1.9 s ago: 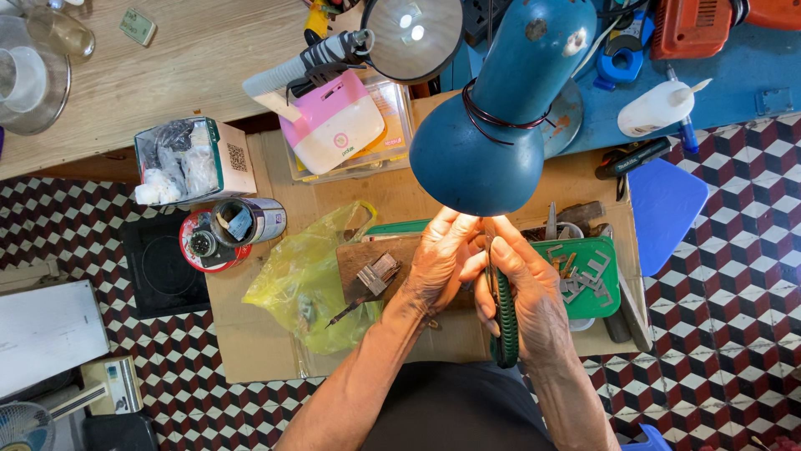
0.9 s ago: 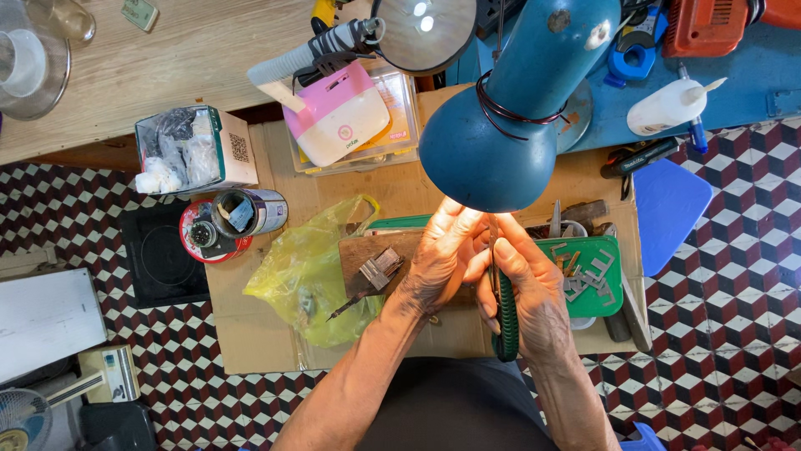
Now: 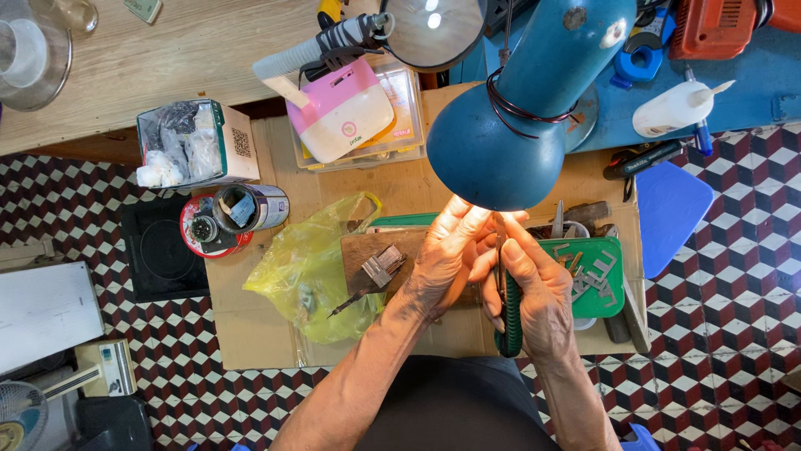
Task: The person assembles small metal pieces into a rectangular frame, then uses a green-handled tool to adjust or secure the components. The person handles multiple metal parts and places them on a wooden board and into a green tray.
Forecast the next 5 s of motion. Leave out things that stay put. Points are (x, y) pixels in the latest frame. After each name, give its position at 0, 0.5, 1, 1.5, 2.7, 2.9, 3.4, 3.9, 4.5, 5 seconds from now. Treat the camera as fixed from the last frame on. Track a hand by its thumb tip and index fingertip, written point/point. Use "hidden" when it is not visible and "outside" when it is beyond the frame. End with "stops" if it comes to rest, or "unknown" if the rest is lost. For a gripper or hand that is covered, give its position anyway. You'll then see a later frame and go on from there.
green-handled utility knife: (509, 289) (516, 291) (516, 290) (516, 289) (477, 327) (479, 326) (482, 326) (484, 328) (495, 326) (496, 332)
small metal frame piece: hidden hidden hidden hidden (460, 225) (459, 226) (460, 229) (463, 231) (469, 230) (464, 245)
left hand: (480, 204)/(500, 186) (480, 207)/(501, 190) (481, 206)/(502, 187) (483, 206)/(502, 187) (446, 230)/(461, 226) (446, 233)/(461, 229) (447, 235)/(460, 231) (451, 236)/(465, 230) (456, 234)/(471, 228) (457, 265)/(468, 240)
right hand: (517, 246)/(500, 210) (523, 244)/(490, 228) (523, 243)/(490, 227) (522, 246)/(497, 217) (470, 276)/(465, 243) (471, 279)/(465, 248) (475, 279)/(466, 250) (479, 280)/(468, 252) (489, 277)/(475, 247) (495, 282)/(471, 250)

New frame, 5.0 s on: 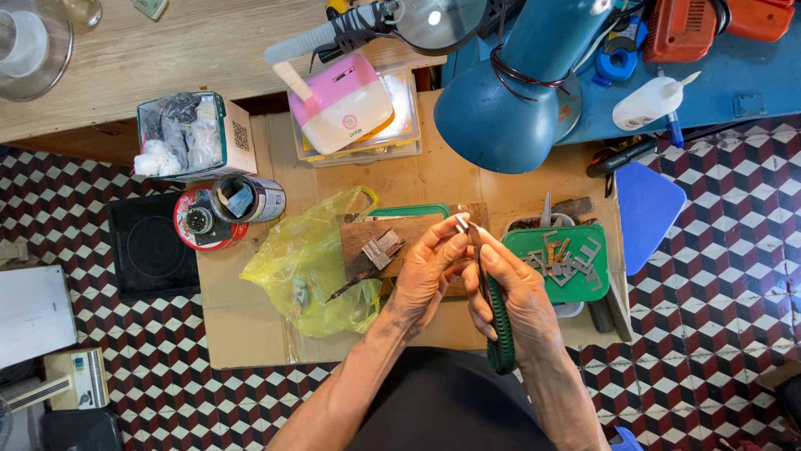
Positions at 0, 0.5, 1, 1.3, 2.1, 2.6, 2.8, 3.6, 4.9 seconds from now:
green-handled utility knife: (494, 301) (495, 359) (497, 408) (502, 416) (501, 416) (495, 395) (487, 362) (477, 304) (468, 289)
small metal frame piece: (462, 224) (447, 281) (442, 335) (447, 342) (453, 335) (443, 316) (443, 284) (447, 226) (443, 221)
left hand: (456, 241)/(465, 221) (444, 294)/(451, 293) (446, 348)/(453, 349) (449, 356)/(456, 356) (454, 352)/(461, 351) (443, 330)/(448, 322) (447, 301)/(450, 291) (451, 241)/(453, 216) (456, 236)/(448, 210)
right hand: (493, 251)/(470, 227) (491, 309)/(459, 282) (485, 363)/(449, 345) (491, 369)/(458, 346) (490, 371)/(472, 341) (481, 349)/(456, 320) (477, 320)/(457, 291) (471, 255)/(452, 235) (464, 239)/(442, 219)

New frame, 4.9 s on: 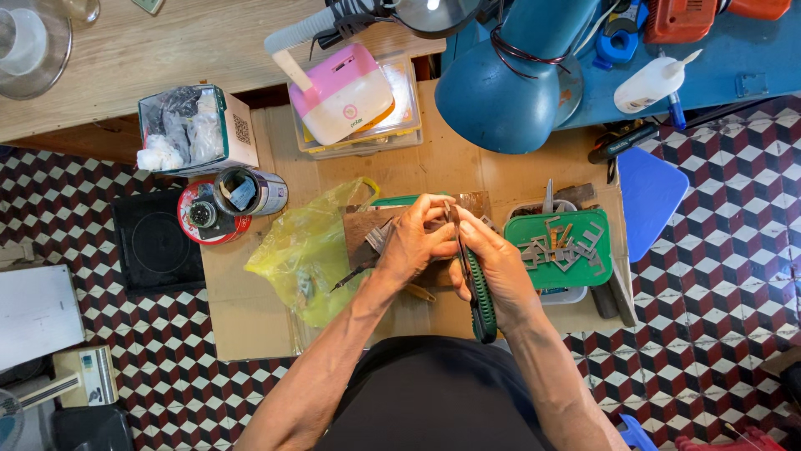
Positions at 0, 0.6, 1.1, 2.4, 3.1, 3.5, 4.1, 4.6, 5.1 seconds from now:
green-handled utility knife: (473, 276) (464, 280) (463, 285) (482, 257) (483, 293) (495, 273) (507, 263) (509, 256) (514, 247)
small metal frame piece: (448, 210) (442, 220) (441, 226) (453, 229) (453, 230) (453, 214) (483, 193) (485, 183) (490, 181)
left hand: (460, 225)/(453, 200) (449, 232)/(441, 214) (447, 234)/(440, 219) (444, 209)/(461, 227) (448, 256)/(450, 212) (462, 231)/(456, 198) (488, 214)/(486, 176) (494, 206)/(486, 170) (492, 193)/(488, 165)
right hand: (468, 226)/(447, 208) (458, 244)/(448, 224) (457, 252)/(449, 233) (455, 243)/(460, 237) (458, 237)/(458, 245) (494, 226)/(476, 211) (507, 223)/(489, 197) (510, 218)/(491, 193) (515, 207)/(498, 183)

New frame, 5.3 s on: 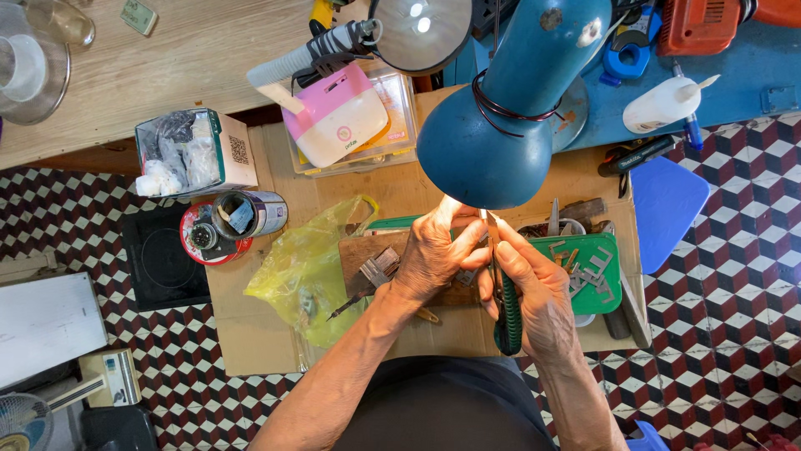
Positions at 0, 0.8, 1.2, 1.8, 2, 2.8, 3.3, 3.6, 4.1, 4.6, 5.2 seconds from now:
left hand: (488, 234)/(479, 202) (494, 233)/(484, 208) (492, 238)/(486, 207) (492, 236)/(480, 205) (485, 231)/(468, 204) (458, 219)/(488, 210) (458, 213)/(478, 200) (462, 228)/(475, 212) (476, 239)/(495, 226) (469, 232)/(481, 213) (468, 232)/(486, 215)
right hand: (507, 248)/(490, 216) (514, 247)/(495, 217) (509, 245)/(492, 214) (509, 243)/(489, 215) (506, 240)/(484, 211) (512, 222)/(482, 214) (511, 231)/(494, 204) (499, 229)/(492, 214) (498, 238)/(486, 224) (517, 242)/(499, 210) (498, 242)/(478, 210)

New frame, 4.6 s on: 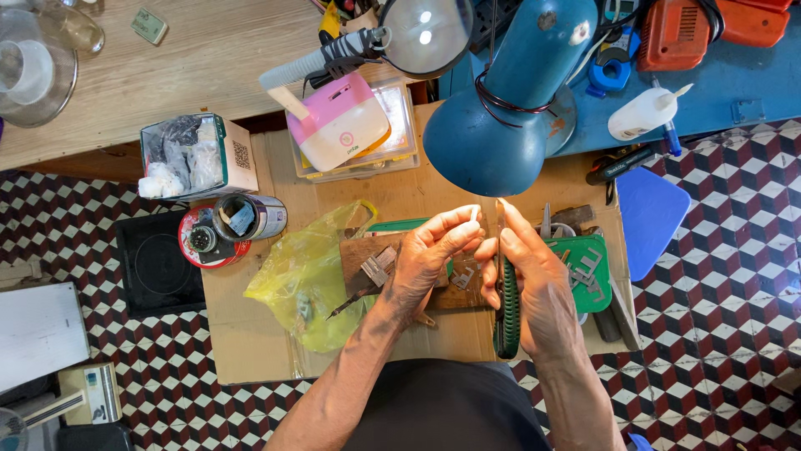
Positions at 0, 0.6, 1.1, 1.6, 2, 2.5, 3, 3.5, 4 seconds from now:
green-handled utility knife: (507, 283) (497, 285) (497, 283) stops
left hand: (469, 227)/(479, 211) (468, 224)/(484, 211) (466, 222)/(473, 203) (466, 223)/(475, 203) (463, 209)/(479, 205) stops
right hand: (514, 234)/(496, 207) (497, 234)/(477, 207) (496, 232)/(475, 207) (495, 229)/(473, 204) (487, 224)/(470, 201) (490, 220)/(474, 196) stops

